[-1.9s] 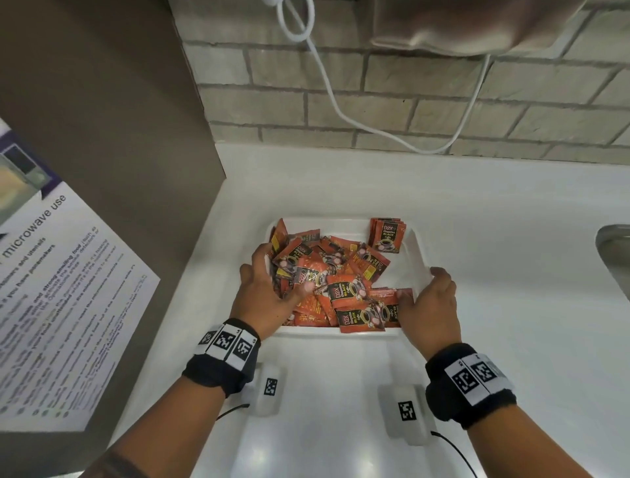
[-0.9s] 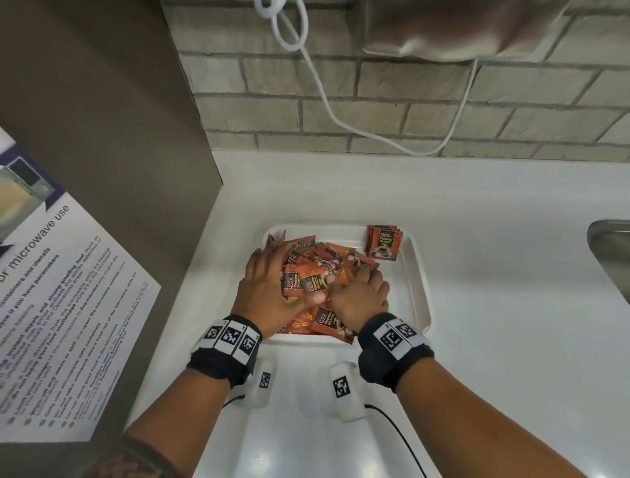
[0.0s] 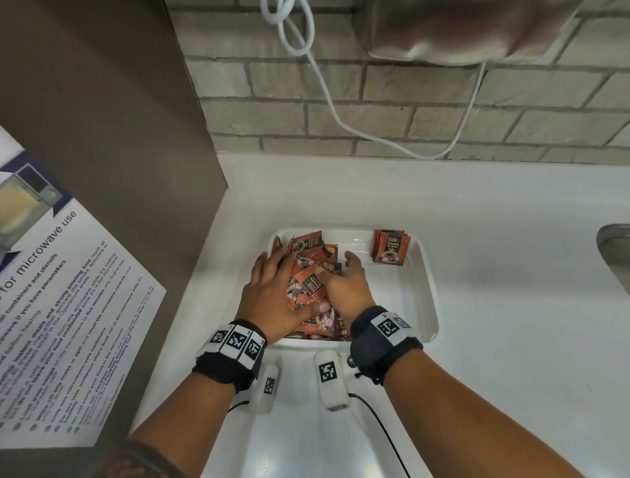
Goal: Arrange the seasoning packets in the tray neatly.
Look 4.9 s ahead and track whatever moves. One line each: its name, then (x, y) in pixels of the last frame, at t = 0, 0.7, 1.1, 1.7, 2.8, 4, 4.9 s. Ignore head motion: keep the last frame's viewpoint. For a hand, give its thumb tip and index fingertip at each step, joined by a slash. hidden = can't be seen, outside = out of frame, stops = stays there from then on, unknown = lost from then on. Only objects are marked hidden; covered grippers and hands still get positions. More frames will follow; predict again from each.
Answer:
pile of loose orange packets: (310, 284) (318, 290) (315, 290) (314, 291) (319, 289) (331, 298) (331, 298)
small stack of orange packets: hidden hidden (345, 298) (358, 303) (367, 313) (366, 251) (351, 241)
left hand: (327, 304)/(294, 250) (323, 297)/(296, 248) (322, 297)/(295, 251) (319, 298)/(302, 253) (326, 303)/(307, 254) (367, 259)/(374, 229) (358, 235)/(356, 224)
right hand: (310, 264)/(343, 250) (362, 310)/(361, 285) (342, 301)/(348, 307) (355, 308)/(360, 301) (377, 315)/(382, 305) (370, 252)/(372, 199) (354, 252)/(370, 241)

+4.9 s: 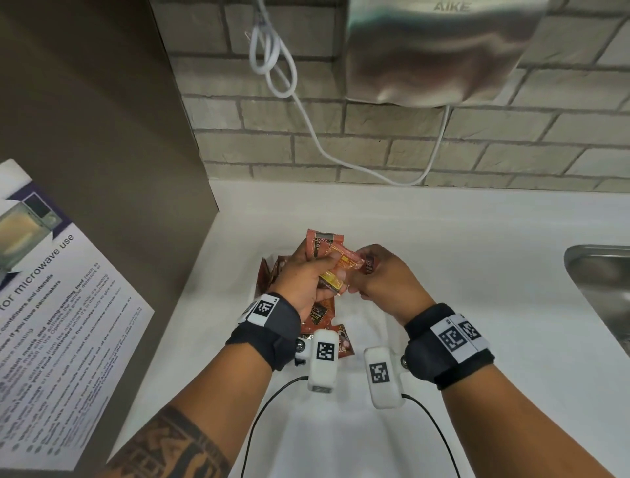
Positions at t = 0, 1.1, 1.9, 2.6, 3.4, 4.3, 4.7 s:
small stack of orange packets: (333, 261) (338, 259) (346, 256) (349, 257) (371, 268) (353, 265) (350, 252)
left hand: (339, 256)/(337, 246) (341, 262)/(341, 251) (333, 254)/(339, 253) (339, 259)/(345, 258) (375, 298)/(354, 234) (360, 291)/(371, 222) (368, 248)/(374, 228)
right hand: (336, 272)/(350, 262) (348, 272)/(365, 247) (359, 266)/(357, 241) (353, 265)/(352, 240) (362, 257)/(355, 240) (353, 264)/(350, 264) (354, 259)/(344, 250)

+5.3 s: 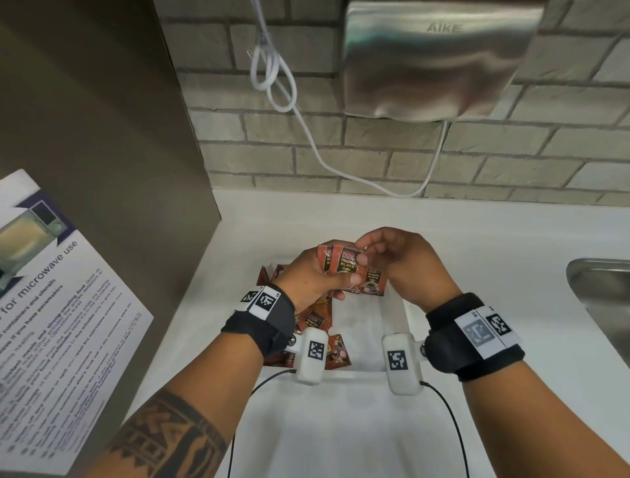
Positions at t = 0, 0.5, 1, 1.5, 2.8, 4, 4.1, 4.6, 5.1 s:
small stack of orange packets: (341, 260) (339, 280) (358, 321) (356, 320) (355, 321) (360, 314) (360, 315) (372, 288) (363, 285)
left hand: (361, 277)/(360, 255) (356, 289)/(348, 286) (379, 316)/(374, 316) (379, 315)/(374, 316) (376, 317)/(366, 324) (382, 309)/(374, 309) (381, 309)/(374, 308) (377, 308)/(379, 306) (381, 289)/(372, 292)
right hand: (360, 256)/(358, 249) (385, 257)/(383, 258) (389, 274)/(381, 278) (388, 277)/(382, 267) (387, 263)/(387, 264) (391, 275)/(382, 269) (390, 275)/(381, 268) (386, 266)/(384, 264) (383, 267)/(385, 265)

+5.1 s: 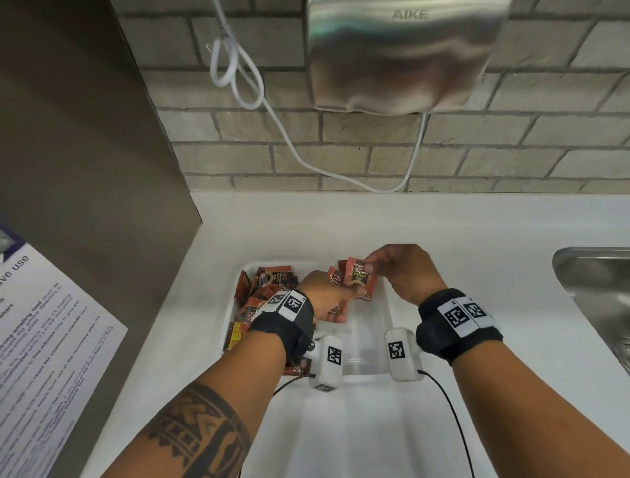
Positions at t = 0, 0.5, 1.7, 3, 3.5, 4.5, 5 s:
small stack of orange packets: (345, 286) (351, 301) (350, 280) (361, 298) (362, 297) (363, 290) (358, 276)
left hand: (363, 289)/(355, 292) (362, 315)/(359, 317) (369, 294)/(367, 285) (375, 311)/(364, 319) (375, 311)/(364, 319) (363, 310)/(367, 303) (367, 295)/(361, 277)
right hand: (365, 266)/(367, 265) (370, 271)/(366, 271) (363, 278)/(363, 277) (376, 275)/(367, 272) (377, 279)/(368, 274) (367, 273)/(368, 272) (366, 266)/(369, 266)

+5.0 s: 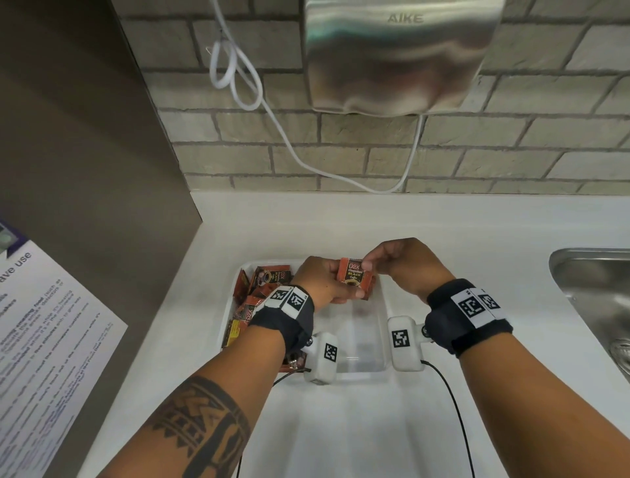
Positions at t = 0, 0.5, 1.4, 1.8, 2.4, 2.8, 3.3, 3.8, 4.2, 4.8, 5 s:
pile of loose orange packets: (251, 304) (251, 304) (251, 304) (251, 304) (251, 304) (251, 304) (251, 304) (251, 304) (251, 304) (277, 326) (280, 326)
left hand: (364, 294)/(358, 276) (363, 317)/(356, 316) (369, 312)/(366, 302) (369, 310)/(366, 301) (366, 310)/(366, 302) (365, 309)/(362, 310) (367, 312)/(362, 301) (366, 309)/(363, 305) (303, 269)/(309, 267) (293, 343)/(307, 293) (292, 349)/(308, 287)
right hand: (363, 265)/(365, 265) (374, 276)/(368, 280) (377, 277)/(369, 275) (379, 281)/(372, 278) (378, 281)/(369, 278) (377, 281)/(371, 276) (378, 279)/(372, 277) (378, 279)/(374, 275) (330, 305)/(339, 312) (293, 323)/(307, 313) (297, 320)/(309, 310)

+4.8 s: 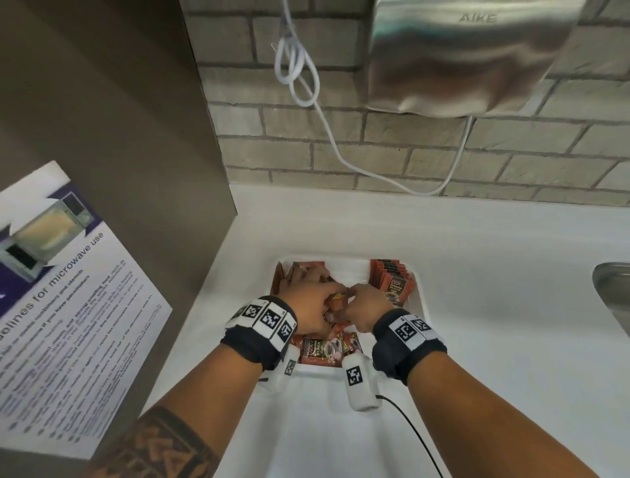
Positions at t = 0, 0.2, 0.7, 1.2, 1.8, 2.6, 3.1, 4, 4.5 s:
pile of loose orange packets: (315, 320) (317, 320) (317, 321) (316, 319) (317, 319) (318, 319) (319, 319) (324, 332) (308, 282)
bunch of orange packets with yellow label: (338, 304) (341, 302) (342, 306) (356, 313) (357, 320) (356, 321) (370, 310) (373, 310) (366, 266)
left hand: (331, 338)/(345, 290) (329, 344)/(345, 284) (319, 341)/(335, 287) (317, 342)/(332, 296) (318, 341)/(330, 296) (318, 341)/(331, 300) (321, 341)/(331, 299) (357, 314)/(351, 283) (365, 253)/(381, 252)
right hand: (330, 318)/(342, 310) (334, 315)/(345, 307) (344, 318)/(347, 314) (355, 306)/(363, 312) (360, 324)/(373, 327) (351, 329)/(359, 331) (375, 309)/(375, 307) (377, 305)/(375, 302) (366, 269)/(366, 259)

